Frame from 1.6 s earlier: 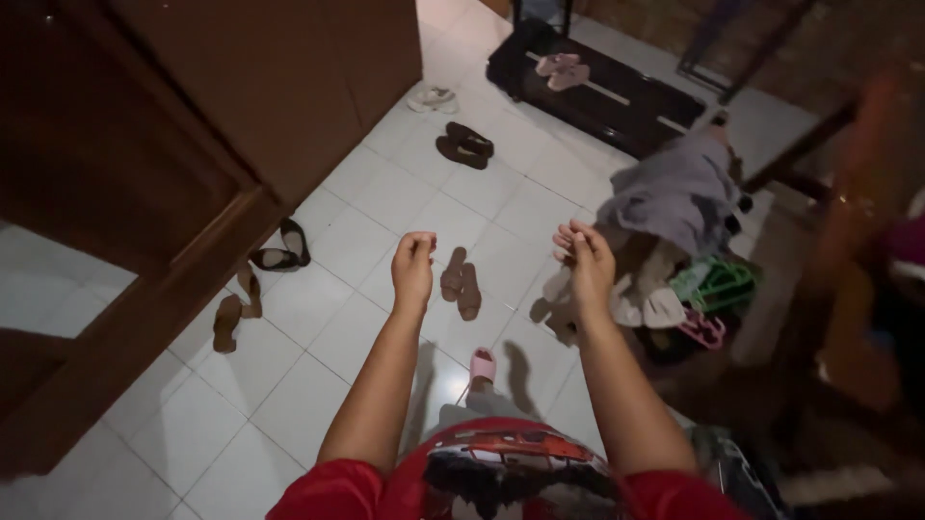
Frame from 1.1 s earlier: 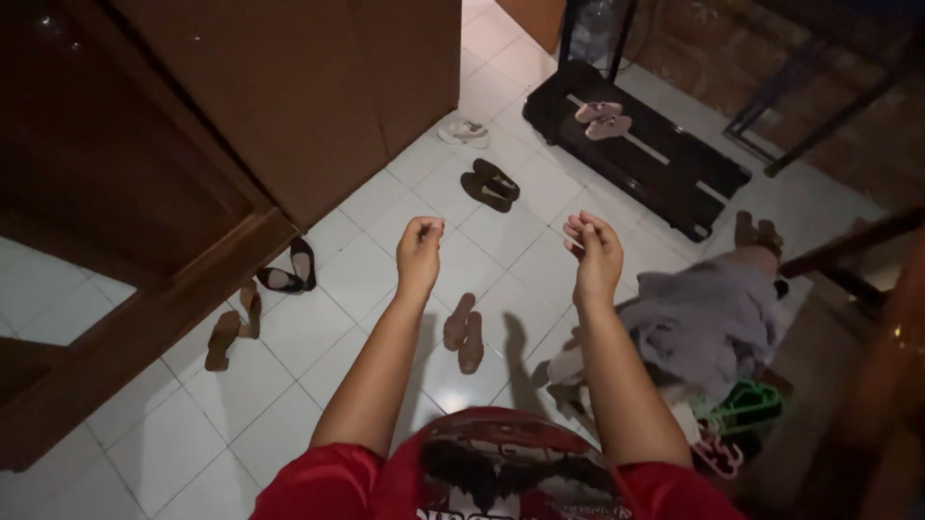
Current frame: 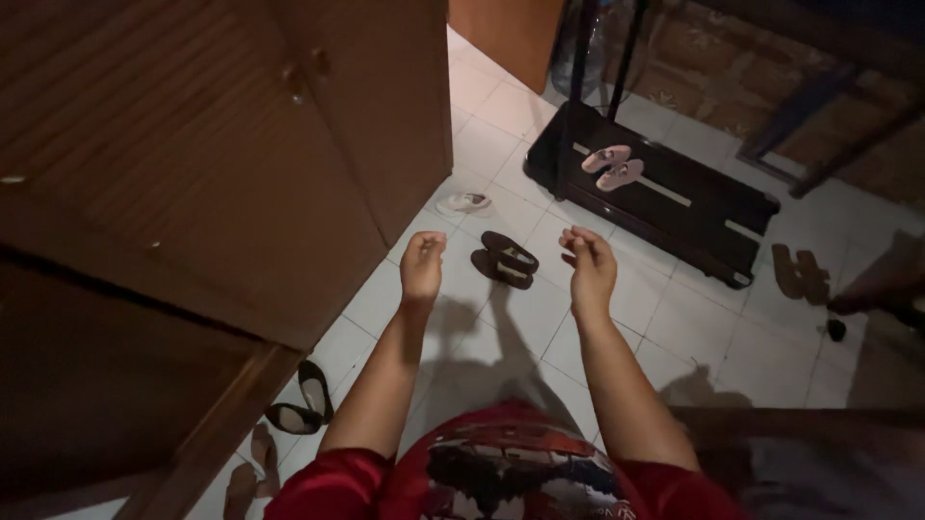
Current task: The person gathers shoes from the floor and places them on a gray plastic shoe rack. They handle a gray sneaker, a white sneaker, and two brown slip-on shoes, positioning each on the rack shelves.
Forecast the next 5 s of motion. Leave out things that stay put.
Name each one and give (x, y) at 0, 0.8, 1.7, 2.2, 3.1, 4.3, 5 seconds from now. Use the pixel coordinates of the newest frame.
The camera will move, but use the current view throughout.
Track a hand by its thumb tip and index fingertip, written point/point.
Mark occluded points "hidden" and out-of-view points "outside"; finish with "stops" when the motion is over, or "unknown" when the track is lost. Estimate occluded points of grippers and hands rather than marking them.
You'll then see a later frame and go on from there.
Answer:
white sneaker with pink trim: (462, 204) (462, 204) (462, 204) (462, 204) (477, 207) (515, 163) (601, 111)
left hand: (443, 242)/(444, 237) (476, 104)/(475, 99) (466, 123)/(468, 125) (449, 140)/(459, 148) (465, 176)/(460, 168) (482, 123)/(485, 125) (582, 31)/(577, 32)
right hand: (580, 238)/(575, 229) (593, 84)/(588, 80) (565, 79)/(564, 75) (523, 123)/(524, 122) (495, 197)/(502, 191) (557, 144)/(564, 141) (656, 127)/(666, 128)

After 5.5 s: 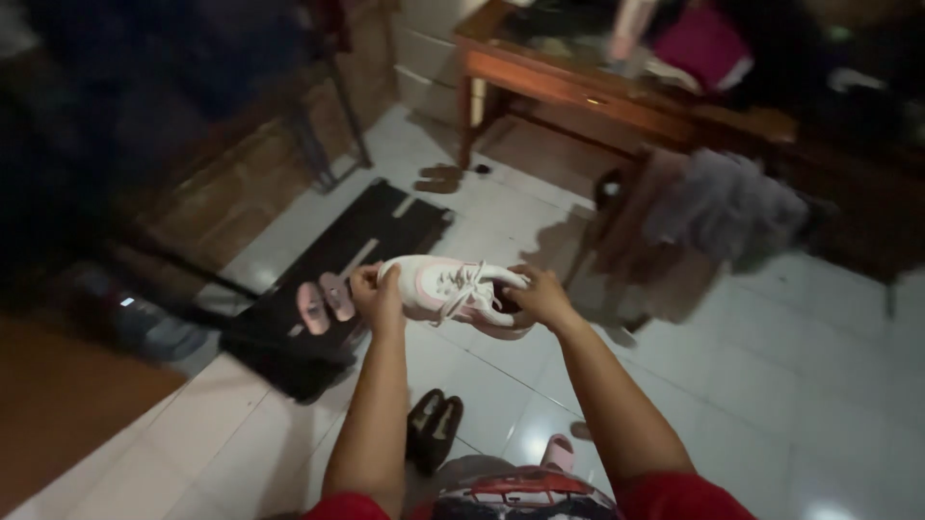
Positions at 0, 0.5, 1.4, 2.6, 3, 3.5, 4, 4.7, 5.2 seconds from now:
white sneaker with pink trim: (452, 292) (601, 247) (836, 206) outside outside outside outside outside outside
left hand: (396, 266)/(377, 268) (587, 225)/(575, 200) (832, 215)/(835, 178) outside outside outside outside outside outside
right hand: (508, 292)/(510, 271) (643, 274)/(643, 276) (843, 227)/(841, 241) outside outside outside outside outside outside

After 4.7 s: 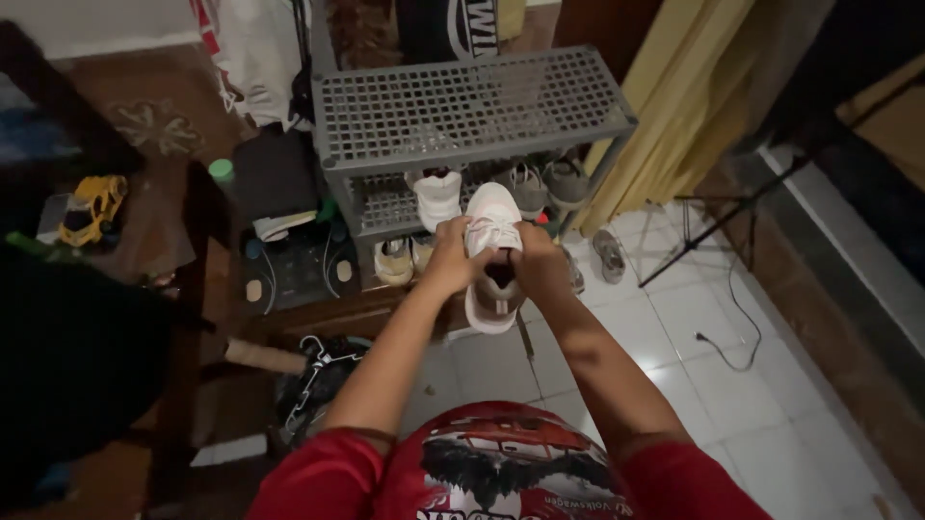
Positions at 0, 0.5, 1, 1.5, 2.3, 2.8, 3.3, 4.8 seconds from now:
white sneaker with pink trim: (493, 251) (503, 227) (496, 220) (489, 206) (481, 194) (481, 204) (468, 214) (520, 190)
white sneaker with pink trim: (437, 191) (441, 194) (446, 205) (441, 196) (436, 192) (440, 201) (434, 203) (474, 195)
left hand: (493, 249)/(470, 219) (458, 215)/(439, 190) (453, 211)/(444, 196) (457, 218)/(441, 200) (449, 214)/(435, 198) (457, 214)/(441, 200) (441, 190)/(424, 191) (405, 331)/(405, 326)
right hand: (515, 250)/(515, 229) (519, 220)/(523, 200) (513, 214)/(513, 198) (506, 198)/(510, 202) (466, 220)/(487, 207) (469, 224)/(484, 206) (459, 232)/(475, 219) (465, 255)/(459, 258)

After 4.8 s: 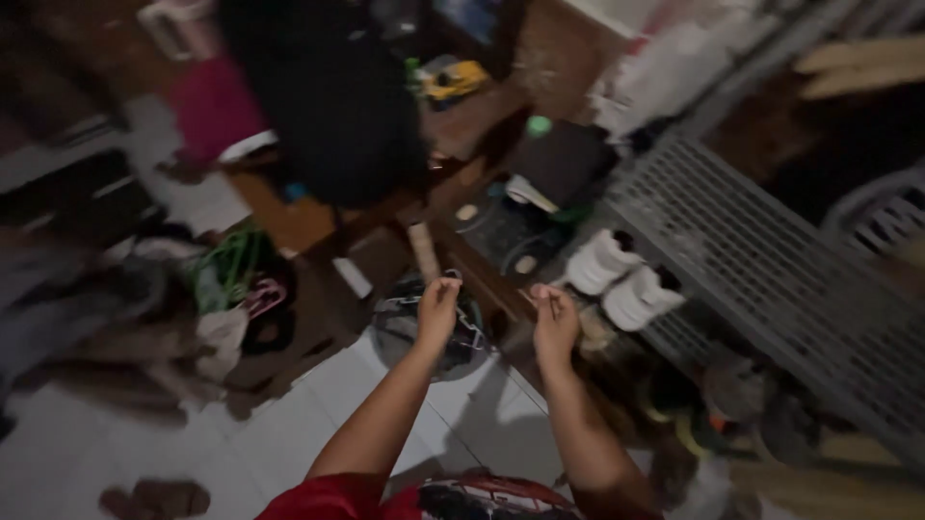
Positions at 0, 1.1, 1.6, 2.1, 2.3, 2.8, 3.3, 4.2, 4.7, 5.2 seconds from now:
left hand: (455, 283)/(460, 281) (26, 513)/(34, 506) outside outside outside outside outside outside outside outside
right hand: (545, 288)/(541, 286) (143, 359)/(132, 354) outside outside outside outside outside outside outside outside

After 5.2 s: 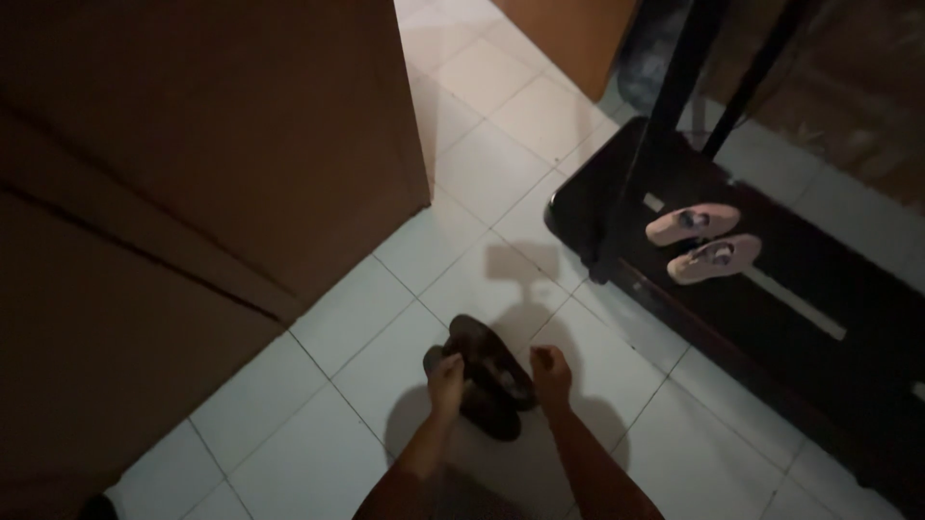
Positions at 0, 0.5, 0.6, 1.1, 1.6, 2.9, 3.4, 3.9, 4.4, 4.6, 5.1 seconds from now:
brown slip-on loafer: (474, 400) (467, 375) (465, 380) (464, 390) (466, 373) (711, 425) outside outside hidden hidden hidden
left hand: (460, 355)/(458, 351) (465, 387)/(460, 395) (467, 401)/(465, 402) (465, 412)/(465, 415) (464, 376)/(447, 375) (760, 370)/(744, 338) outside unknown
right hand: (530, 353)/(535, 349) (513, 363)/(505, 360) (490, 382)/(496, 373) (497, 410)/(505, 397) (474, 393)/(481, 372) (740, 453)/(757, 418) outside unknown

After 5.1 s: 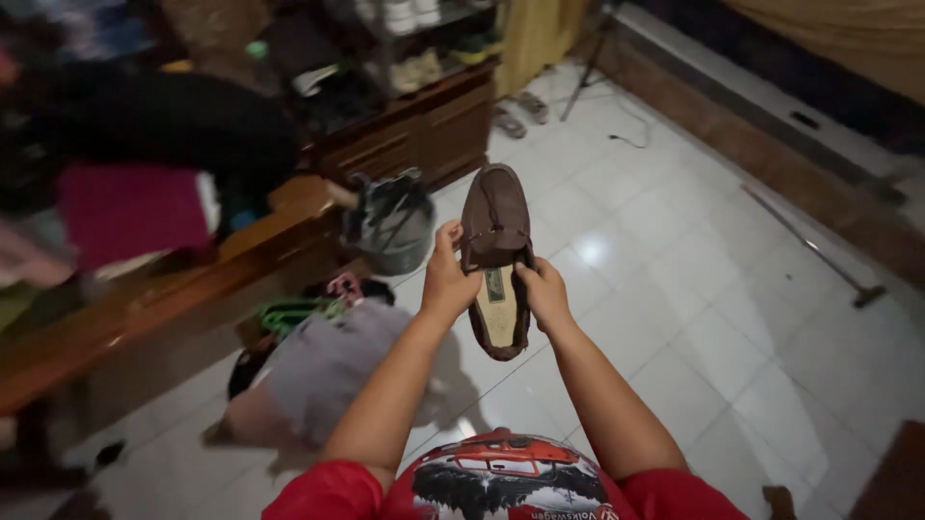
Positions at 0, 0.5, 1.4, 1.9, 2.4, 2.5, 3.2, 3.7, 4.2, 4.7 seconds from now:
brown slip-on loafer: (497, 261) (578, 224) (623, 88) (595, 48) (586, 11) (583, 7) (567, 0) outside outside outside
left hand: (477, 263)/(459, 221) (567, 218)/(554, 172) (612, 79)/(604, 45) (592, 34)/(578, 10) (585, 4)/outside (585, 4)/outside outside outside outside outside
right hand: (516, 265)/(517, 265) (595, 234)/(593, 238) (632, 103)/(631, 110) (604, 57)/(601, 67) (593, 11)/(593, 24) (590, 3)/(591, 19) outside/(571, 7) outside outside outside

